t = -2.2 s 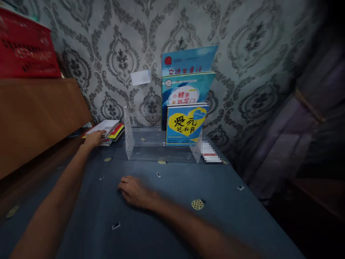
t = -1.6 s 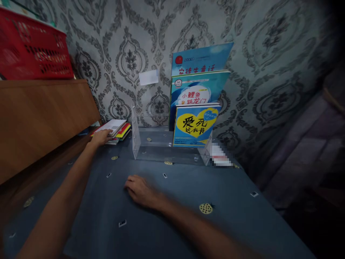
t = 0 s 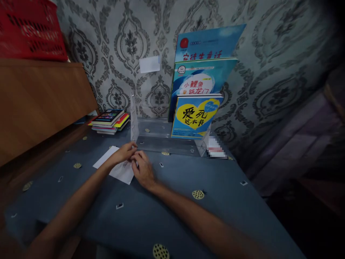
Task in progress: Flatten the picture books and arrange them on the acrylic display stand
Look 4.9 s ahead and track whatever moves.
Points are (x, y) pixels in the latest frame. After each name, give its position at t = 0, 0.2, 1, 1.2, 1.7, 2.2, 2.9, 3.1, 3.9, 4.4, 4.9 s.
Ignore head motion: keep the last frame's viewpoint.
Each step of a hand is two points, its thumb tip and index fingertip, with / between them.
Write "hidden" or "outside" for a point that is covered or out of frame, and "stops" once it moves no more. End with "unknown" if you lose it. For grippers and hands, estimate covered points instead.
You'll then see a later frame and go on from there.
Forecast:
thin white booklet: (116, 165) (118, 165) (166, 172) (167, 173) (168, 176) (167, 176) (164, 176) (163, 176) (144, 190) stops
left hand: (135, 148)/(137, 149) (121, 148)/(122, 150) (148, 172)/(149, 167) (149, 169)/(152, 168) (158, 172)/(166, 163) (159, 172)/(168, 165) (155, 171)/(157, 162) (153, 170)/(156, 161) (161, 184)/(168, 176) (164, 185)/(168, 182) (164, 185)/(170, 183)
right hand: (133, 161)/(129, 161) (133, 163)/(128, 163) (155, 179)/(150, 178) (152, 180)/(148, 170) (164, 175)/(160, 166) (163, 181)/(167, 164) (172, 181)/(173, 166) (172, 179)/(174, 165) (160, 183)/(155, 182) (140, 157)/(137, 160) (164, 170)/(158, 163)

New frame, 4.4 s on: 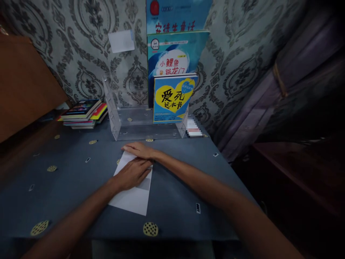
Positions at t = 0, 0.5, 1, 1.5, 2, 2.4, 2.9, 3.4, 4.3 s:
thin white booklet: (133, 182) (133, 180) (134, 177) (131, 179) (132, 178) (132, 179) (132, 180) (135, 177) (151, 170)
left hand: (150, 170)/(154, 166) (150, 169)/(155, 166) (145, 167)/(155, 163) (131, 153)/(132, 150) (127, 148)/(125, 145) (128, 149)/(125, 150) (128, 149)/(124, 151) (138, 158)/(135, 158) (156, 191)/(160, 176)
right hand: (123, 147)/(121, 151) (149, 155)/(143, 150) (156, 172)/(152, 171) (144, 219)/(140, 216) (145, 217)/(141, 216) (144, 217)/(140, 216) (144, 218)/(141, 216) (143, 223)/(140, 220) (178, 149)/(169, 148)

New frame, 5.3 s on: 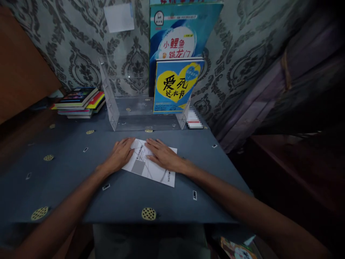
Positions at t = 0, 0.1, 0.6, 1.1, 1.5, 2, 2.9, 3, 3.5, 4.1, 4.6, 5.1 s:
thin white booklet: (151, 161) (150, 161) (151, 161) (147, 166) (149, 168) (153, 171) (168, 133) (160, 142) (155, 142) (164, 128) (169, 121) (169, 124)
left hand: (132, 149)/(136, 140) (132, 149)/(135, 140) (137, 157)/(145, 151) (127, 176)/(131, 171) (124, 160)/(122, 152) (125, 153)/(127, 151) (145, 136)/(147, 136) (144, 141)/(147, 140) (147, 144)/(146, 136) (149, 129)/(150, 128) (156, 126)/(156, 127) (154, 128)/(155, 127)
right hand: (146, 157)/(142, 145) (154, 157)/(150, 145) (161, 159)/(157, 147) (160, 162)/(157, 153) (160, 154)/(158, 155) (157, 155)/(161, 157) (194, 136)/(186, 137) (186, 143)/(178, 140) (177, 146)/(169, 140) (181, 134)/(174, 129) (183, 126)/(177, 123) (183, 127)/(177, 122)

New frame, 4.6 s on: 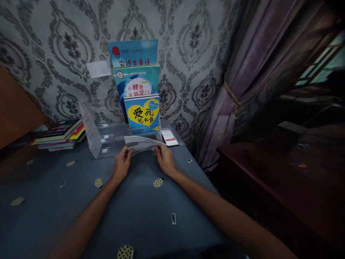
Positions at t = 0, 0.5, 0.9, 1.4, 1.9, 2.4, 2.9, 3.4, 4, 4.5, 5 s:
thin white booklet: (144, 144) (145, 147) (143, 147) (144, 144) (145, 135) (148, 123) (147, 119) (145, 120) (145, 124) (145, 130) (145, 131)
left hand: (132, 150)/(134, 151) (131, 152)/(133, 150) (131, 151)/(132, 152) (131, 151)/(133, 151) (133, 147)/(136, 148) (131, 134)/(134, 136) (133, 131)/(135, 133) (132, 131)/(133, 133) (132, 135)/(133, 136) (133, 137)/(132, 137) (132, 135)/(131, 134)
right hand: (156, 147)/(151, 145) (157, 148)/(152, 144) (157, 147)/(152, 143) (158, 146)/(154, 147) (159, 143)/(156, 143) (160, 129)/(158, 130) (159, 126)/(158, 127) (158, 127)/(157, 128) (158, 130)/(156, 131) (159, 132)/(157, 127) (160, 131)/(158, 125)

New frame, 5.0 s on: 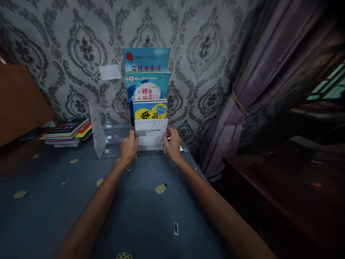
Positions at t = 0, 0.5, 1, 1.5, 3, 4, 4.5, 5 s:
thin white booklet: (150, 134) (151, 134) (150, 133) (151, 133) (152, 133) (153, 139) (151, 146) (151, 146)
left hand: (137, 137)/(136, 136) (136, 137)/(136, 136) (136, 138)/(140, 134) (137, 137)/(142, 129) (135, 137)/(140, 129) (133, 136)/(141, 136) (137, 131)/(145, 137) (91, 120)/(100, 122)
right hand: (165, 136)/(164, 129) (166, 134)/(166, 132) (165, 136)/(161, 132) (165, 134)/(162, 131) (165, 134)/(161, 130) (173, 123)/(173, 132) (176, 118)/(173, 128) (111, 184)/(118, 193)

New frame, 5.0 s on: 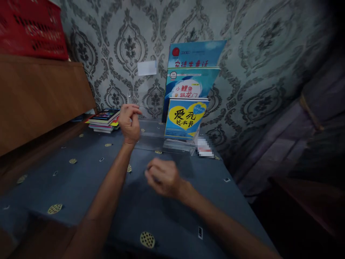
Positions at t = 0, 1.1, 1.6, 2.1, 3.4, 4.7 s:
black book with colorful pictures: (105, 116) (104, 116) (101, 125) (108, 143) (138, 180) (141, 181)
left hand: (133, 112)/(140, 115) (106, 125)/(106, 119) (106, 131)/(109, 130) (117, 150)/(118, 150) (124, 164)/(122, 165) (122, 163)/(130, 155)
right hand: (146, 172)/(150, 181) (136, 191)/(141, 196) (136, 189)/(140, 196) (136, 190)/(140, 195) (141, 176)/(136, 174) (144, 182)/(146, 166)

